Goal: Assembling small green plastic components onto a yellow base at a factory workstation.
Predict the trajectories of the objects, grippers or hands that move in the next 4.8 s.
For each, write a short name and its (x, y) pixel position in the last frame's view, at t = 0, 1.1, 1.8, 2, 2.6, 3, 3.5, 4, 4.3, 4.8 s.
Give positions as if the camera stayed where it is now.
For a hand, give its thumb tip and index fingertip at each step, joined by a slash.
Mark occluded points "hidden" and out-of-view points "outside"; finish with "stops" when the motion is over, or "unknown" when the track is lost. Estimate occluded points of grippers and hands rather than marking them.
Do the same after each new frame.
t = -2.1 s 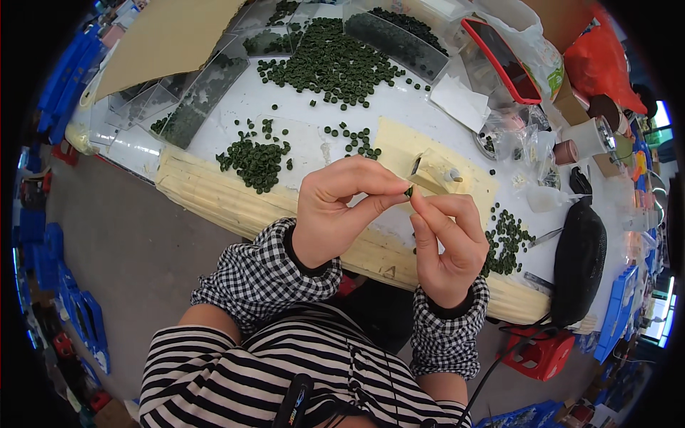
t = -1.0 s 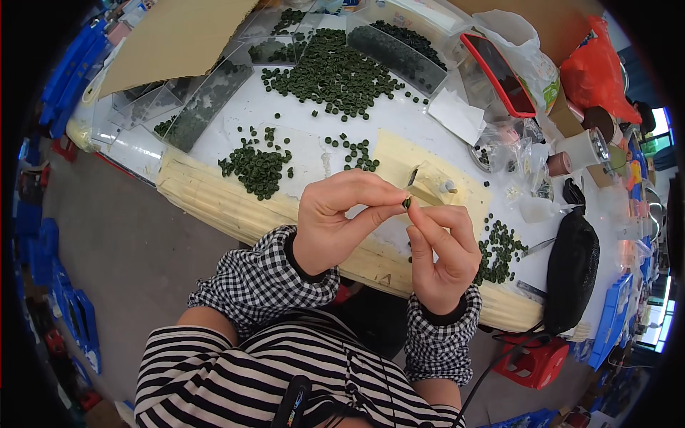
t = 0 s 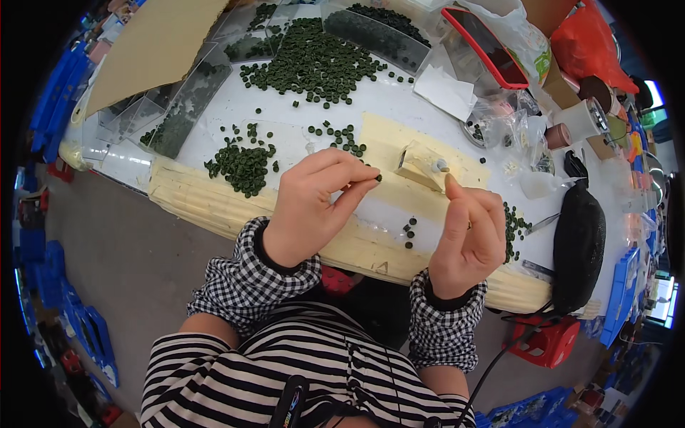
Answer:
thin needle applicator with brass handle: (444, 169) (444, 169) (443, 163) (476, 172) (444, 191) (437, 191) (432, 190) (431, 188) (466, 181) (446, 164)
small green plastic component: (378, 178) (359, 172) stops
small green plastic component: (407, 228) (399, 221) (392, 179) (389, 176) (395, 185) (396, 184) (398, 187) (397, 187) (397, 187) (400, 193)
left hand: (365, 186)/(373, 173) (388, 227)/(392, 215) (377, 185)/(391, 169) (378, 185)/(388, 170) (385, 191)/(399, 175) (383, 192)/(394, 178) (383, 196)/(389, 183) stops
right hand: (445, 200)/(450, 181) (478, 204)/(473, 189) (448, 174)/(456, 163) (484, 178)/(491, 172) (467, 189)/(460, 184) (456, 192)/(452, 186) (447, 187)/(445, 184) (443, 186)/(442, 183) (478, 180)/(476, 180) (453, 165)/(461, 163)

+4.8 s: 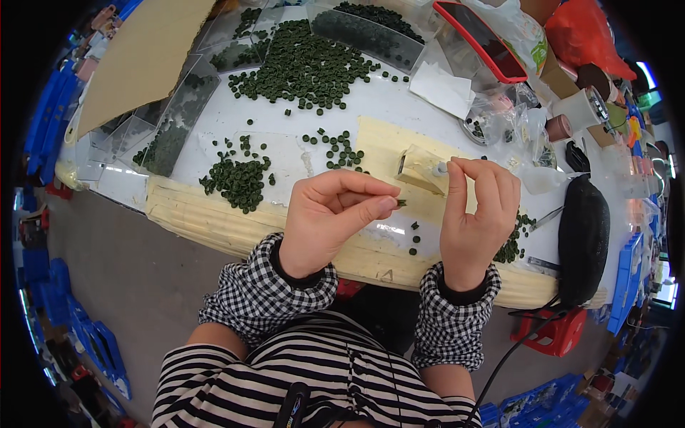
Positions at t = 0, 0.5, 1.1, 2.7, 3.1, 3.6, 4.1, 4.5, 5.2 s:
small green plastic component: (400, 203) hidden hidden (387, 181) (390, 182) (386, 186) (388, 183) (393, 184) (394, 185)
left hand: (382, 206)/(388, 186) (406, 253)/(414, 234) (382, 264)/(390, 249) (375, 188)/(389, 165) (375, 194)/(390, 170) (370, 195)/(380, 169) (373, 197)/(373, 175) (377, 201)/(382, 180) (376, 199)/(381, 179)
right hand: (453, 167)/(461, 165) (464, 169)/(480, 153) (472, 175)/(480, 166) (398, 211)/(394, 182) (400, 209)/(398, 179) (401, 212)/(399, 183) stops

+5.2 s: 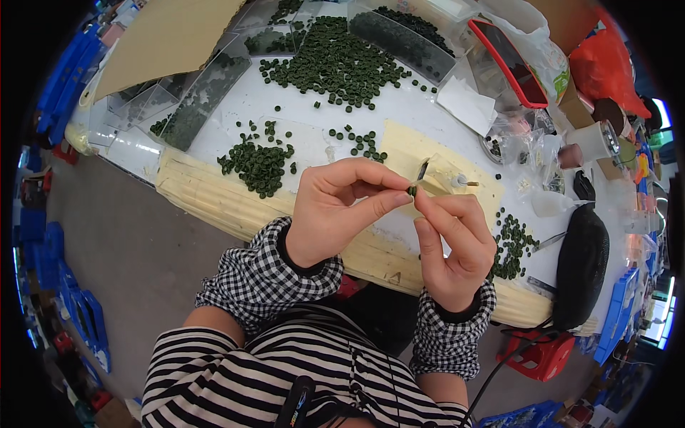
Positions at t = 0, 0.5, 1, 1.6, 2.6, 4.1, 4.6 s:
thin needle applicator with brass handle: (470, 183) (470, 183) (470, 183) (470, 183) (470, 183) hidden (487, 192)
small green plastic component: (412, 190) (412, 191) (412, 189) (410, 191) (379, 186) hidden hidden
left hand: (397, 201)/(405, 182) (395, 200)/(404, 183) (396, 201)/(406, 182) (394, 201)/(406, 185) (411, 232)/(429, 221) (408, 205)/(428, 196) (406, 200)/(419, 187)
right hand: (414, 218)/(420, 189) (412, 220)/(415, 189) (413, 218)/(417, 189) (411, 222)/(413, 191) (502, 207)/(510, 187) unknown

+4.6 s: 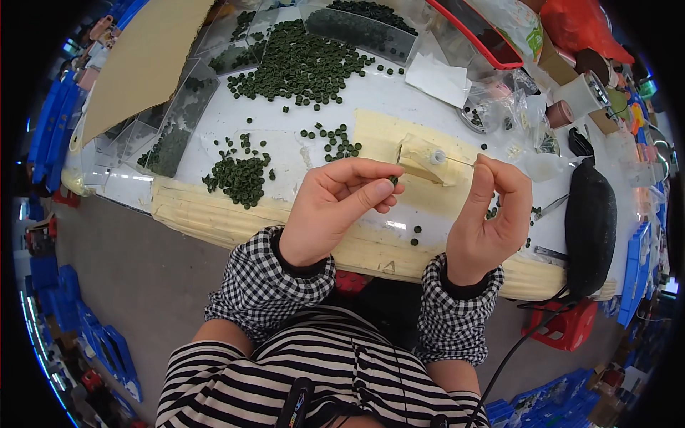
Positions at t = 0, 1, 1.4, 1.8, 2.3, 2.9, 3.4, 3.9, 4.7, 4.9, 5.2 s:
thin needle applicator with brass handle: (467, 164) (447, 158) stops
small green plastic component: (417, 229) (417, 229) (417, 229) (417, 229) (417, 229) (417, 229) (417, 229) (417, 229) (417, 229) (417, 223) (416, 213)
left hand: (384, 187)/(397, 171) (378, 192)/(377, 169) (374, 190)/(380, 172) (374, 190)/(381, 173) (375, 188)/(380, 169) (376, 187)/(381, 168) (374, 186)/(380, 163) (377, 190)/(381, 164) (374, 193)/(388, 175) (402, 235)/(424, 221) (403, 223)/(417, 206)
right hand: (475, 167)/(479, 161) (402, 195)/(402, 169) (395, 198)/(392, 169) stops

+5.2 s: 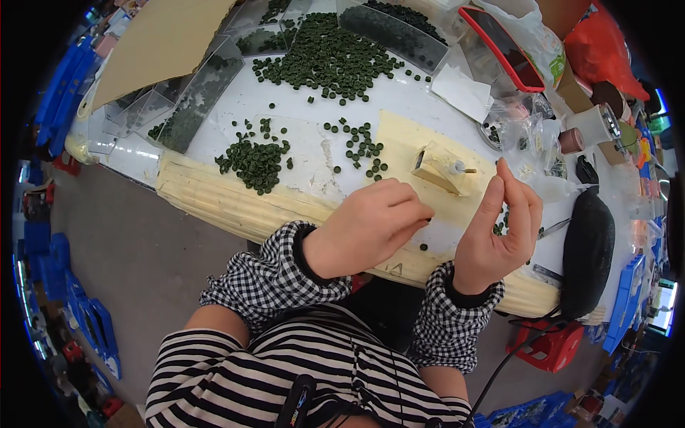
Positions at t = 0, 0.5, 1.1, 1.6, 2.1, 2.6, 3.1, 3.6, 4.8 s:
thin needle applicator with brass handle: (469, 170) (469, 170) (449, 195) (443, 192) (476, 182) (464, 171) stops
small green plastic component: (429, 219) (403, 171) (411, 188) (411, 188) (410, 183) (401, 171) (404, 176) stops
left hand: (415, 227)/(431, 212) (385, 171)/(406, 160) (393, 183)/(416, 175) (394, 184)/(416, 176) (397, 184)/(411, 170) (392, 180)/(396, 157) (391, 185)/(396, 169) (390, 191)/(398, 175) (392, 191)/(400, 172)
right hand: (493, 182)/(500, 163) (481, 174)/(487, 165) (468, 194)/(466, 185) (455, 193)/(456, 184) (484, 184)/(489, 180) (469, 171)/(478, 158) (414, 200)/(415, 171) unknown

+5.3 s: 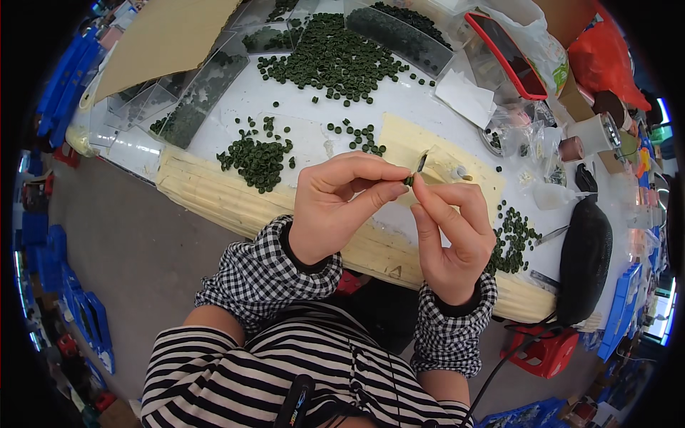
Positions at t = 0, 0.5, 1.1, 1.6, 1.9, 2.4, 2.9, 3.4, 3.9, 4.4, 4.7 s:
thin needle applicator with brass handle: (467, 177) (467, 177) (467, 177) (467, 177) (467, 177) (467, 177) (472, 202) (458, 200) (457, 198) (476, 176) (467, 176)
small green plastic component: (424, 250) (424, 250) (424, 250) (424, 250) (426, 252) (425, 194) (423, 194) (426, 199) (425, 198) (419, 189) (415, 186)
left hand: (394, 193)/(405, 173) (393, 193)/(404, 173) (393, 190)/(401, 173) (374, 186)/(386, 177) (413, 258)/(428, 246) (407, 190)/(422, 179) (404, 191)/(424, 179) (406, 195)/(428, 186) (405, 195)/(427, 184) (404, 193)/(414, 175) (402, 191)/(410, 171)

